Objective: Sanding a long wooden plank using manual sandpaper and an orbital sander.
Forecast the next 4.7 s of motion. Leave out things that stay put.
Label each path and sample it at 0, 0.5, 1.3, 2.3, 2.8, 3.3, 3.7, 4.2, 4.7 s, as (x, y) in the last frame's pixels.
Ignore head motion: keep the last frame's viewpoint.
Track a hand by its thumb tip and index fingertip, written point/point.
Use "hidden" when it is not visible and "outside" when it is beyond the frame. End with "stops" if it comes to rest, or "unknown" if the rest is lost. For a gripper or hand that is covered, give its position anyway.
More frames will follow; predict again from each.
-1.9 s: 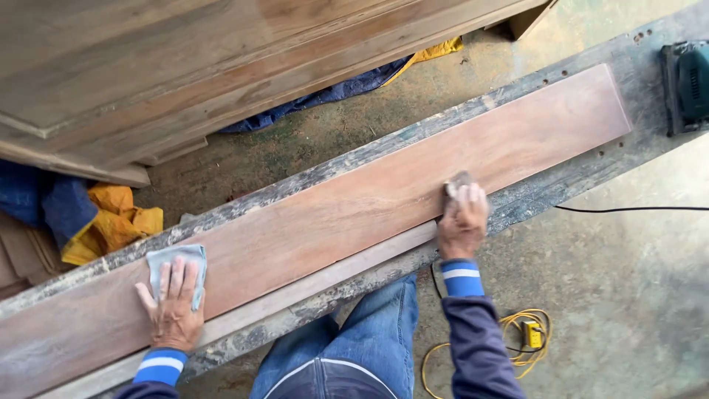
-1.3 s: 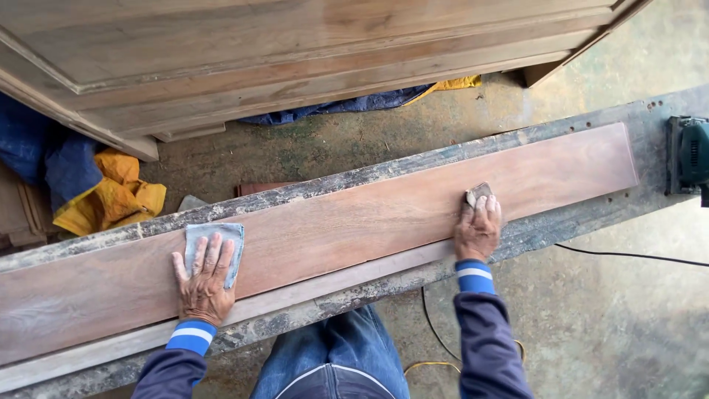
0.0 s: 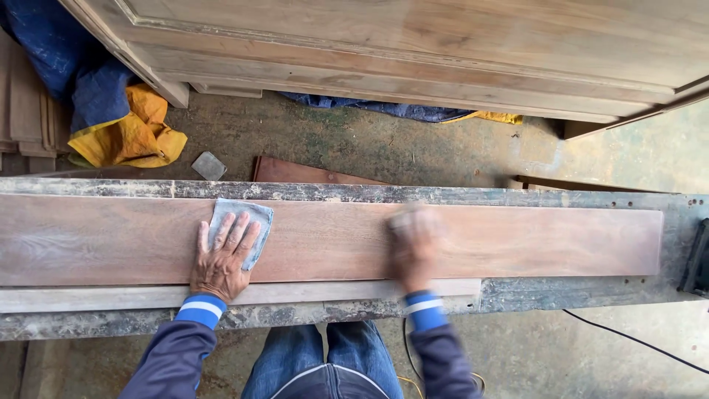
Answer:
folded brown sandpaper: (408, 224) (468, 230) (389, 273) (402, 283) (459, 276) (473, 285) (448, 269) (449, 253) (586, 230)
pale blue square sanding sheet: (240, 229) (240, 227) (238, 225) (253, 218) (253, 214) (256, 217) (255, 218) (276, 220) (470, 235)
left hand: (248, 258)/(256, 222) (249, 257)/(256, 223) (248, 255)/(256, 220) (283, 235)/(262, 206) (283, 233)/(264, 204) (284, 232)/(266, 205) (285, 233)/(268, 206) (316, 231)/(295, 207) (470, 255)/(483, 233)
right hand: (412, 233)/(410, 216) (455, 237)/(457, 224) (391, 283)/(396, 265) (409, 303)/(396, 284) (458, 291)/(443, 275) (470, 303)/(457, 285) (458, 280)/(447, 263) (451, 268)/(450, 247) (582, 241)/(586, 229)

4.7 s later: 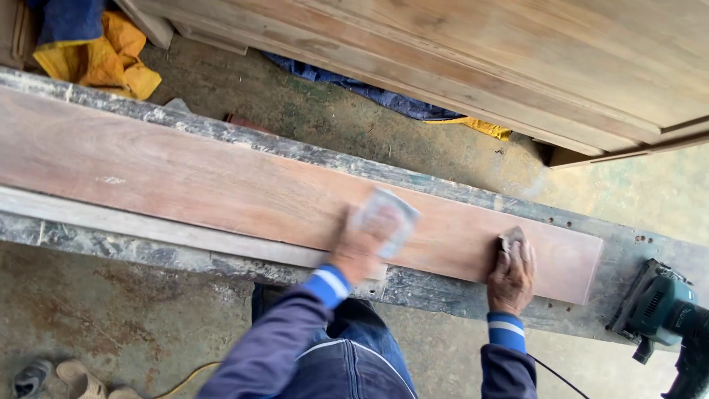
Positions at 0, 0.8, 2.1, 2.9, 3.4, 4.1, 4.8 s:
folded brown sandpaper: (512, 242) (544, 242) (483, 222) (234, 191) (107, 150) (223, 140) (169, 179)
pale blue square sanding sheet: (388, 222) (329, 181) (388, 220) (74, 161) outside outside outside
left hand: (384, 243)/(400, 221) (348, 211)/(345, 173) (408, 245)/(402, 212) (113, 176)/(77, 144) (34, 141)/outside outside outside
right hand: (505, 252)/(513, 241) (523, 246)/(530, 235) (487, 227)/(487, 214) (231, 210)/(234, 190) (110, 170)/(108, 146) (208, 152)/(213, 135) (162, 191)/(173, 174)

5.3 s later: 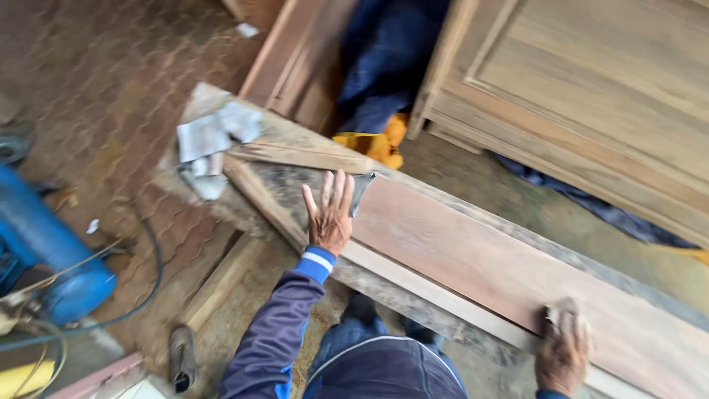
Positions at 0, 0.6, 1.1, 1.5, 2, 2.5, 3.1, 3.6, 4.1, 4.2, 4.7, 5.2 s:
long reddish wooden plank: (576, 310) (576, 310) (576, 310) (576, 310) (589, 318) (599, 346) (597, 344) (519, 312) (519, 314) (521, 315) (531, 317) (539, 321)
folded brown sandpaper: (561, 314) (537, 311) (532, 315) (527, 320) (527, 335) (530, 348) (524, 335) (331, 263) (332, 302) (315, 327) (327, 286) (336, 275)
pale blue square sanding sheet: (352, 193) (249, 165) stops
left hand: (347, 210)/(352, 179) (341, 199)/(326, 169) (376, 184)/(360, 171) (398, 193)/(392, 168) (398, 210)/(390, 182) (395, 233)/(381, 220) (375, 298)/(355, 308) (369, 295)/(376, 294) (378, 318)/(380, 313) (374, 322)/(378, 316) (386, 333)/(393, 329) (391, 336)/(397, 331)
right hand: (552, 328)/(565, 311) (526, 321)/(541, 312) (518, 322)/(538, 317) (511, 330)/(531, 319) (510, 343)/(528, 330) (522, 368)/(539, 353) (518, 351)/(527, 335) (344, 273)/(328, 264) (338, 299)/(329, 301) (318, 327)/(312, 329) (330, 288)/(319, 288) (354, 287)/(339, 289)

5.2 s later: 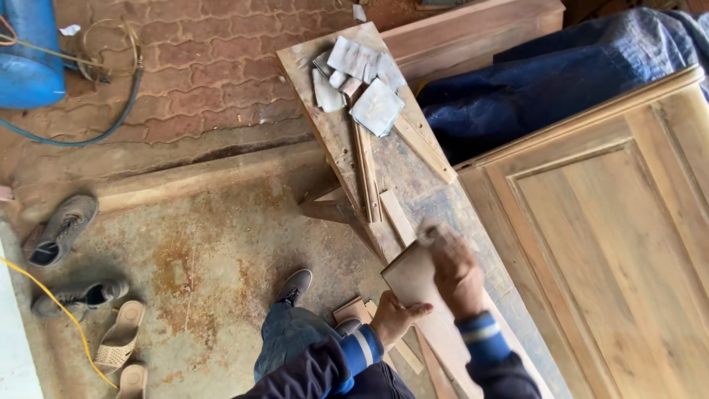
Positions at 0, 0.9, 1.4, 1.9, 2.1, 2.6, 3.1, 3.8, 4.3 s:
long reddish wooden plank: (476, 371) (480, 388) (505, 382) outside outside outside outside outside (512, 395)
folded brown sandpaper: (432, 233) (427, 224) (376, 258) (488, 282) (535, 390) (509, 388) (507, 393) (438, 326) (491, 339)
left hand: (429, 307)/(429, 307) (427, 301)/(426, 306) (415, 298)/(407, 294) (423, 269)/(423, 259) (413, 263)/(415, 251) (420, 257)/(422, 247) (397, 257)/(395, 254) (364, 267)/(365, 262) (374, 218)/(356, 219)
right hand: (443, 250)/(428, 245) (437, 242)/(421, 222) (376, 269)/(369, 261) (478, 304)/(493, 290) (517, 377)/(522, 367) (487, 390)/(505, 384) (493, 398)/(511, 396) (433, 345)/(445, 325) (481, 345)/(490, 337)

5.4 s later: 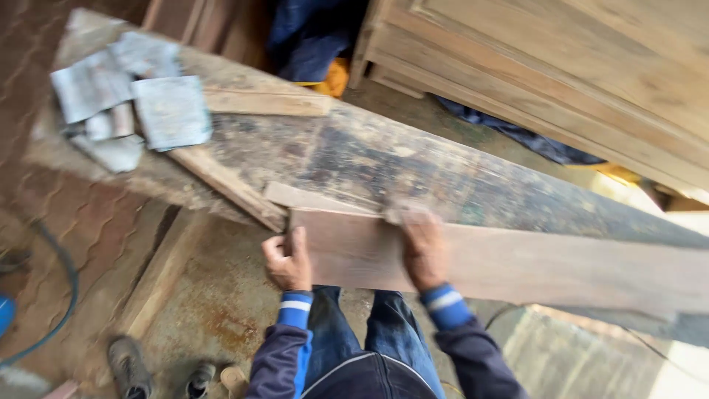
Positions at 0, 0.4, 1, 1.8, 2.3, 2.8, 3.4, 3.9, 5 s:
long reddish wooden plank: (532, 266) (588, 275) (575, 275) (535, 271) (539, 269) (601, 280) (585, 286) (594, 281) (594, 282)
folded brown sandpaper: (405, 211) (559, 235) (586, 239) (408, 220) (355, 210) (566, 272) (630, 268) (662, 254) (680, 259)
left hand: (302, 229)/(288, 240) (296, 228)/(277, 240) (284, 234)/(269, 246) (296, 230)/(279, 244) (299, 227)/(285, 242) (340, 225)/(298, 215) (517, 284)/(504, 240) (530, 275)/(523, 236) (537, 276)/(530, 236)
right hand: (409, 237)/(402, 214) (551, 251)/(547, 235) (586, 251)/(575, 238) (413, 234)/(411, 220) (367, 233)/(355, 211) (569, 291)/(572, 275) (619, 283)/(624, 269) (654, 260)/(648, 245) (672, 274)/(683, 259)

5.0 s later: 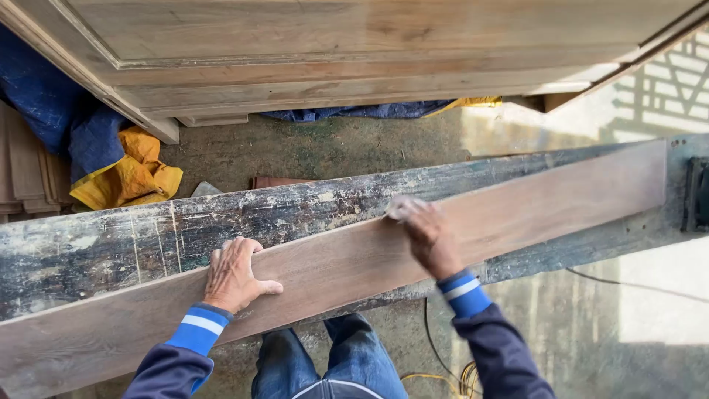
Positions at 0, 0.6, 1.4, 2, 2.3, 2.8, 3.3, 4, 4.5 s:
long reddish wooden plank: (354, 264) (356, 258) (384, 245) (370, 241) (354, 253) (326, 263) (257, 284) (193, 294) (218, 290)
folded brown sandpaper: (403, 207) (404, 270) (497, 248) (372, 286) (399, 280) (413, 280) (293, 310) (57, 378) (150, 325)
left hand: (280, 291)/(259, 253) (308, 335)/(307, 259) (271, 320)/(303, 271) (267, 316)/(301, 269) (273, 313)/(300, 274) (303, 298)/(306, 276) (57, 329)/outside (22, 348)/(5, 354) (30, 343)/(12, 347)
right hand: (409, 223)/(400, 208) (415, 287)/(405, 271) (477, 263)/(483, 249) (377, 304)/(369, 289) (401, 299)/(396, 285) (420, 300)/(414, 292) (312, 327)/(283, 323) outside/(47, 394) (172, 348)/(142, 341)

